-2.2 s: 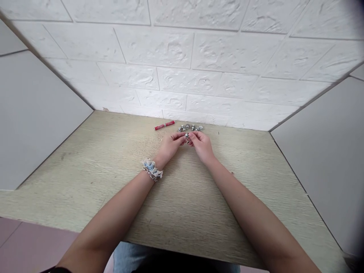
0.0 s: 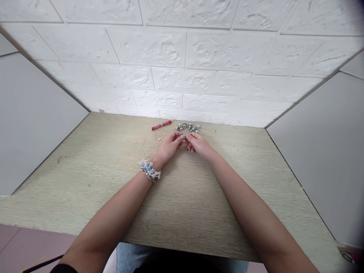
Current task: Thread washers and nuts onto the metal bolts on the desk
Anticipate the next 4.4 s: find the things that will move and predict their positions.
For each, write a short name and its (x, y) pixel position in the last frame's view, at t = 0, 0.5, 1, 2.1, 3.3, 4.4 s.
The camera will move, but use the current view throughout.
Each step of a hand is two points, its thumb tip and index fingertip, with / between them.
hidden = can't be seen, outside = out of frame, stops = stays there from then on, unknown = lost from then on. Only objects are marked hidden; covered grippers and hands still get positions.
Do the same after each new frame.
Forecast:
right hand: (183, 135)/(186, 140) (183, 136)/(186, 142) (184, 135)/(185, 139) (187, 137)/(186, 140) (185, 142)/(189, 136) (190, 131)/(186, 138)

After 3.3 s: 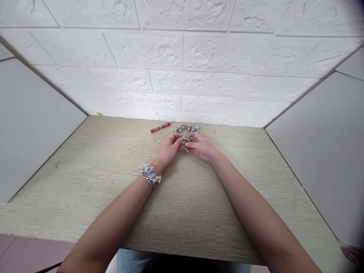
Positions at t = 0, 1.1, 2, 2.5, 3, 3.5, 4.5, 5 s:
right hand: (185, 145)/(188, 138) (190, 133)/(185, 140) (186, 138)/(188, 136) (187, 134)/(184, 142) (189, 134)/(182, 140) (187, 135)/(184, 141) (183, 144)/(187, 139) (188, 131)/(185, 143)

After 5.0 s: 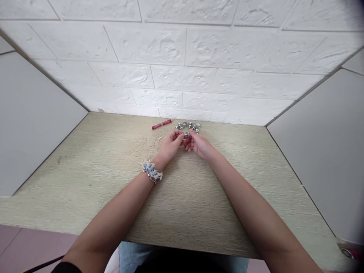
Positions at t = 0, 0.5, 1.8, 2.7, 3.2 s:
left hand: (185, 135)/(185, 136) (186, 135)/(187, 137) (181, 140)/(182, 142) (187, 141)/(187, 138) (186, 139)/(184, 134)
right hand: (189, 128)/(186, 139) (188, 127)/(187, 141) (190, 132)/(190, 135) (184, 135)/(184, 138) (190, 131)/(189, 134)

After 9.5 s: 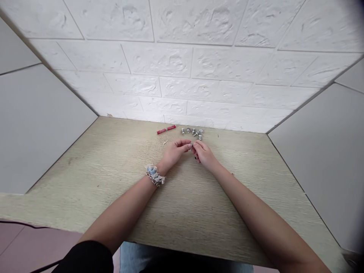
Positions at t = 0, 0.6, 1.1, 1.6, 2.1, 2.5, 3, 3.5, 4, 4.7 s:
right hand: (193, 144)/(193, 150) (192, 141)/(192, 150) (196, 138)/(195, 145) (192, 143)/(193, 149) (194, 140)/(194, 147) (191, 147)/(193, 145) (193, 142)/(192, 148) (196, 138)/(194, 149) stops

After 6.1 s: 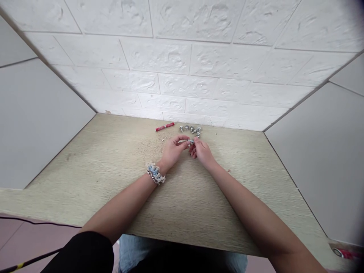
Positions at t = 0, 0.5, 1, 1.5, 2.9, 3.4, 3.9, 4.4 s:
left hand: (191, 142)/(189, 139) (189, 141)/(189, 136) (191, 142)/(190, 137) (190, 140)/(189, 139) (191, 143)/(192, 139) (188, 138)/(188, 145) (194, 143)/(196, 145) (190, 139)/(191, 143)
right hand: (194, 135)/(190, 148) (191, 144)/(191, 141) (197, 135)/(192, 147) (189, 142)/(192, 141) (193, 140)/(192, 145) (189, 146)/(189, 143) (195, 137)/(192, 150) (190, 141)/(190, 145)

